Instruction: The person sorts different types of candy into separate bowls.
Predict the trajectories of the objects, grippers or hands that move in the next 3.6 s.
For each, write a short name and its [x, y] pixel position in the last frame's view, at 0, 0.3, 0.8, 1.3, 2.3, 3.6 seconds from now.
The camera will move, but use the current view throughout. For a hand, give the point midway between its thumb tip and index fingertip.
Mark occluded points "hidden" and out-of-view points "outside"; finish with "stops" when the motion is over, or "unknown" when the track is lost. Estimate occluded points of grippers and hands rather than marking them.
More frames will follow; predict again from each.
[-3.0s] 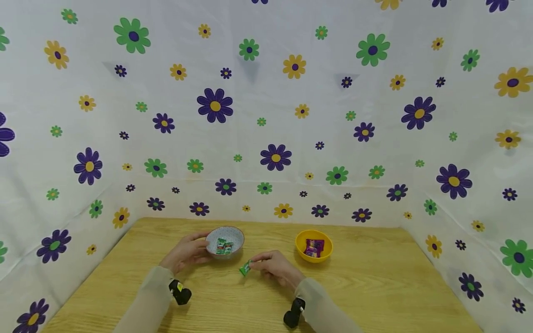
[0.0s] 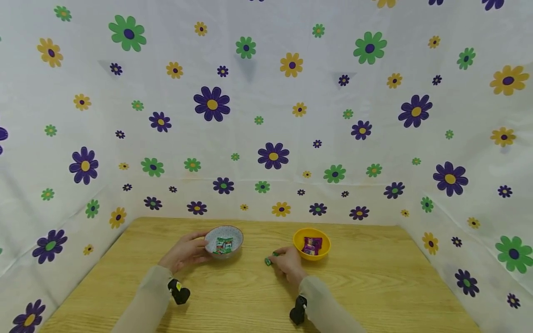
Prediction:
green wrapped candy: [272, 258] [268, 264] [263, 264] [253, 254] [236, 242] [233, 245]
right hand: [263, 250] [262, 253] [258, 250] [248, 243] [233, 231] [228, 233]

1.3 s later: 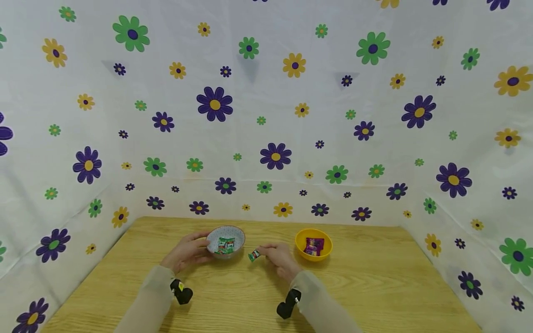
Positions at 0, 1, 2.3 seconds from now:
green wrapped candy: [255, 254] [238, 242] [235, 245]
right hand: [250, 243] [235, 231] [230, 233]

